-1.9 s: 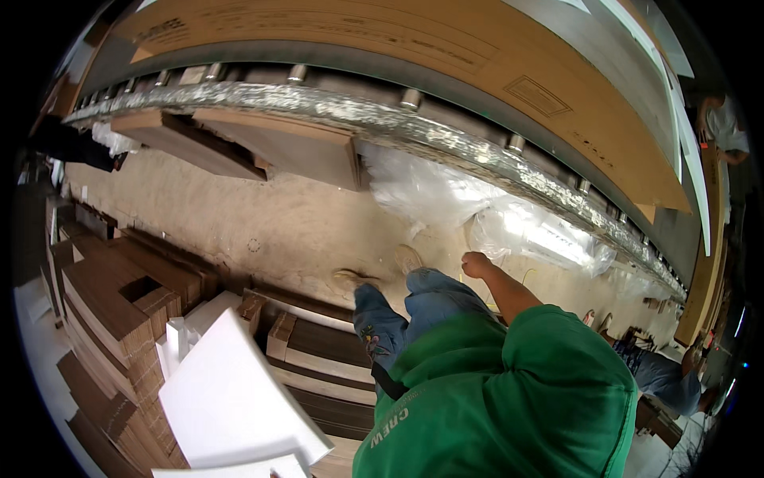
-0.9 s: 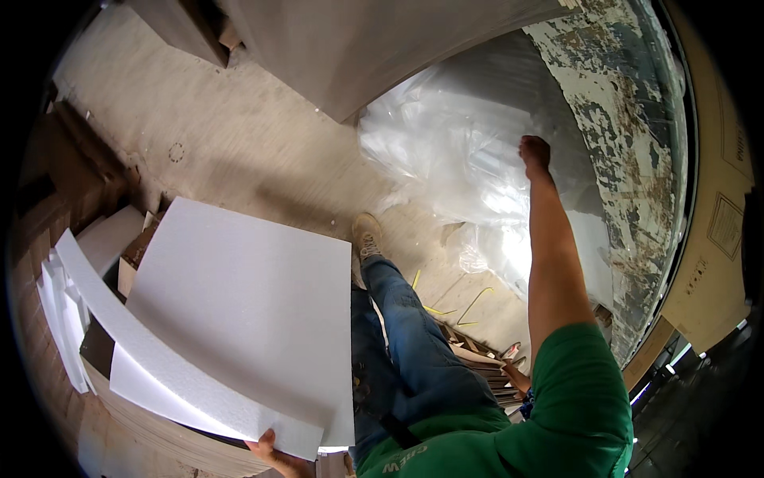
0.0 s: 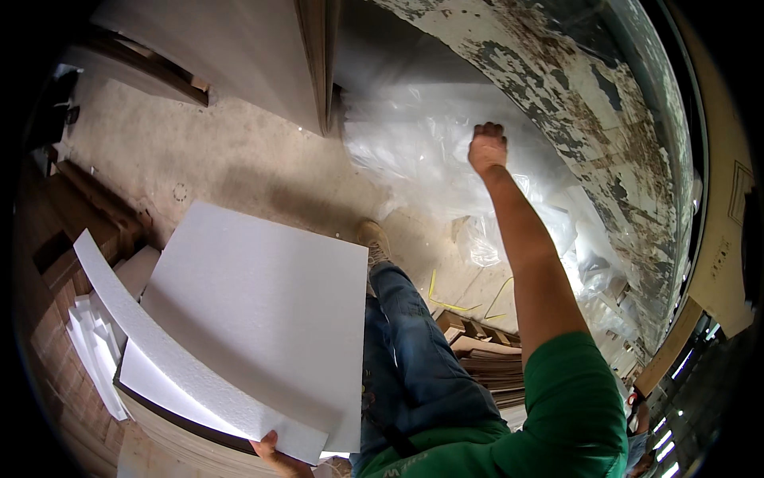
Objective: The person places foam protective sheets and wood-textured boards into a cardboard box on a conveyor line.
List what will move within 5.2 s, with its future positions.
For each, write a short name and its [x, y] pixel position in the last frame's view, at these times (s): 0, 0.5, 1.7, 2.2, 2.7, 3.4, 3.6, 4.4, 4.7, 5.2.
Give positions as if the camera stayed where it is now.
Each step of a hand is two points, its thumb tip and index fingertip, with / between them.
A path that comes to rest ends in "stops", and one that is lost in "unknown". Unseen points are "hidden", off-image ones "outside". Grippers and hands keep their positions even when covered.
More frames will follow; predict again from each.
large square white foam sheet: [263, 317] [267, 319] [304, 325] [343, 351] [336, 361] [227, 383] [166, 431] hidden hidden hidden
wide white foam strip: [179, 368] [186, 369] [210, 370] [264, 397] [262, 415] [174, 425] [123, 451] hidden hidden hidden
narrow white foam strip: hidden hidden [542, 280] [498, 298] [519, 332] [508, 430] outside hidden hidden hidden
long rectangular white foam panel: hidden hidden hidden hidden [618, 293] [592, 443] [294, 476] hidden hidden hidden
left hand: [270, 438]/[257, 415] [266, 431]/[264, 411] [279, 427]/[282, 401] [334, 438]/[329, 413] [334, 442]/[326, 417] [265, 448]/[241, 431] [242, 476]/[216, 464] unknown
right hand: [479, 142]/[479, 131] [500, 136]/[505, 124] [585, 350]/[583, 347] [542, 203]/[546, 195] [573, 264]/[578, 260] [575, 358]/[582, 348] outside unknown

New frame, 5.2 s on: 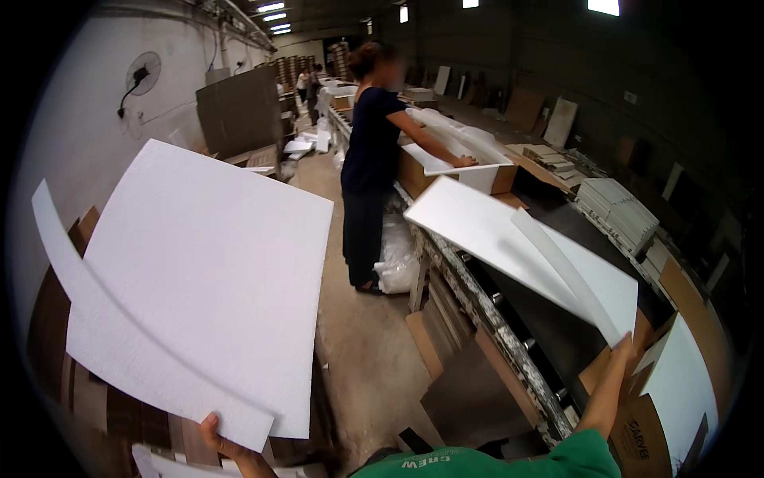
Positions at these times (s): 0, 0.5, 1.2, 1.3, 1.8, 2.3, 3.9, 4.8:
large square white foam sheet: [203, 281] [244, 181] [305, 135] [300, 132] [278, 142] [260, 152] [241, 110] [302, 108]
wide white foam strip: [119, 347] [156, 227] [240, 155] [236, 156] [222, 176] [209, 185] hidden [250, 112]
narrow white foam strip: [571, 272] [592, 317] [533, 330] [513, 349] [412, 322] [387, 301] [356, 253] [417, 153]
long rectangular white foam panel: [525, 253] [530, 272] [526, 234] stops
left hand: [208, 418]/[208, 389] [211, 292]/[214, 273] [258, 196]/[260, 188] [252, 196]/[254, 188] [240, 212]/[245, 205] [229, 222]/[234, 215] [260, 162]/[265, 160] [264, 146]/[262, 144]
right hand: [629, 329]/[623, 335] [617, 379]/[610, 384] [589, 361]/[587, 374] [580, 360]/[583, 374] [502, 299]/[496, 311] [428, 324]/[425, 327] [381, 265]/[381, 259] [406, 175]/[405, 174]

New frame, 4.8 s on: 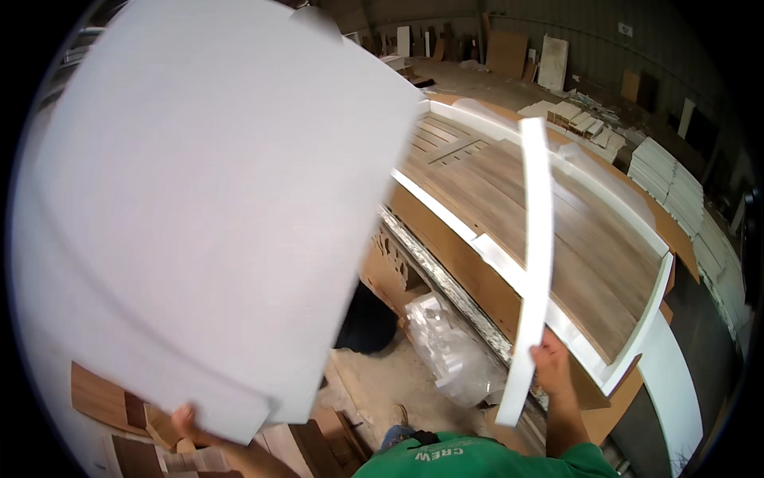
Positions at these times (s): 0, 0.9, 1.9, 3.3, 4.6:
large square white foam sheet: [209, 215] [365, 135] [427, 124] [439, 151] [454, 176]
wide white foam strip: [101, 341] [284, 129] [390, 81] [430, 112] [458, 132]
narrow white foam strip: [538, 269] [511, 176] [501, 158] hidden [515, 202]
left hand: [184, 414]/[176, 390] [285, 187]/[288, 169] [363, 107]/[375, 107] [410, 127]/[412, 132] [426, 149]/[425, 141]
right hand: [530, 348]/[522, 336] [505, 211]/[504, 207] [494, 169]/[497, 174] [495, 202]/[506, 202] [483, 217]/[511, 218]

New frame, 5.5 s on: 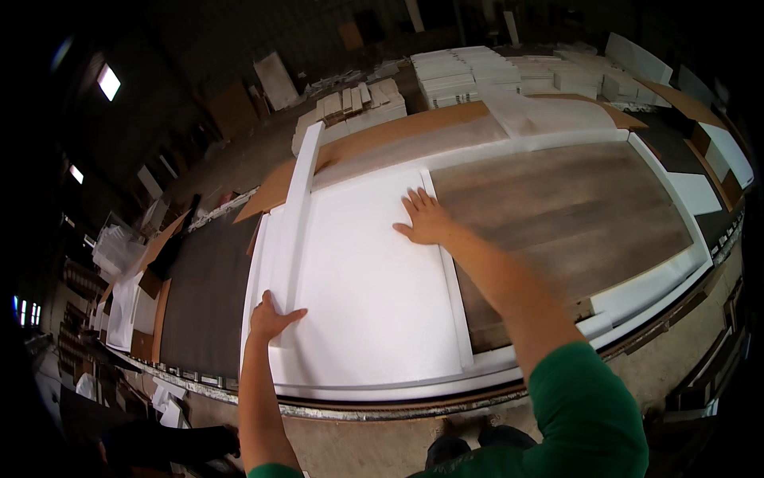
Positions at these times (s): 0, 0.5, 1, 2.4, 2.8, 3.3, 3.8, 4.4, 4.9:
wide white foam strip: [290, 227] [293, 229] [577, 304] [588, 303] [587, 303] [606, 309] [639, 310] stops
thin translucent wrap sheet: [483, 125] [483, 125] [483, 125] [483, 125] [483, 125] [483, 125] [484, 139] [572, 201] [602, 194]
left hand: [300, 311]/[262, 289] [296, 306]/[266, 289] [452, 382]/[466, 337] [501, 352]/[478, 329] [499, 363]/[486, 346] [490, 368]/[475, 345] [583, 231]/[569, 230] [623, 244]/[600, 212] [610, 192]/[599, 183]
right hand: [399, 224]/[409, 198] [398, 229]/[405, 204] [591, 302]/[606, 274] [674, 264]/[681, 244] [680, 274]/[683, 243] [686, 260]/[684, 245] [576, 123]/[574, 122] [688, 223]/[682, 198] [694, 201]/[692, 189]

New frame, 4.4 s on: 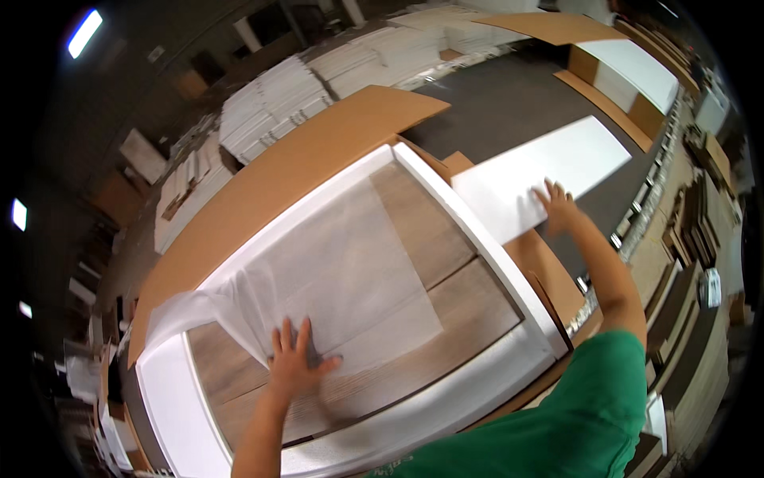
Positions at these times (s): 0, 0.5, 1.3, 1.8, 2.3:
long rectangular white foam panel: [537, 177] [559, 155] [327, 257] [329, 261] [315, 250]
thin translucent wrap sheet: [304, 293] [289, 315] [231, 324] stops
left hand: [338, 360]/[308, 322] [292, 315]/[282, 303] [291, 395]/[295, 379] [257, 351]/[249, 331] [243, 353]/[236, 336]
right hand: [545, 227]/[529, 190] [566, 175]/[560, 157] [264, 332]/[250, 314] [394, 271]/[367, 250] [365, 280]/[348, 254]

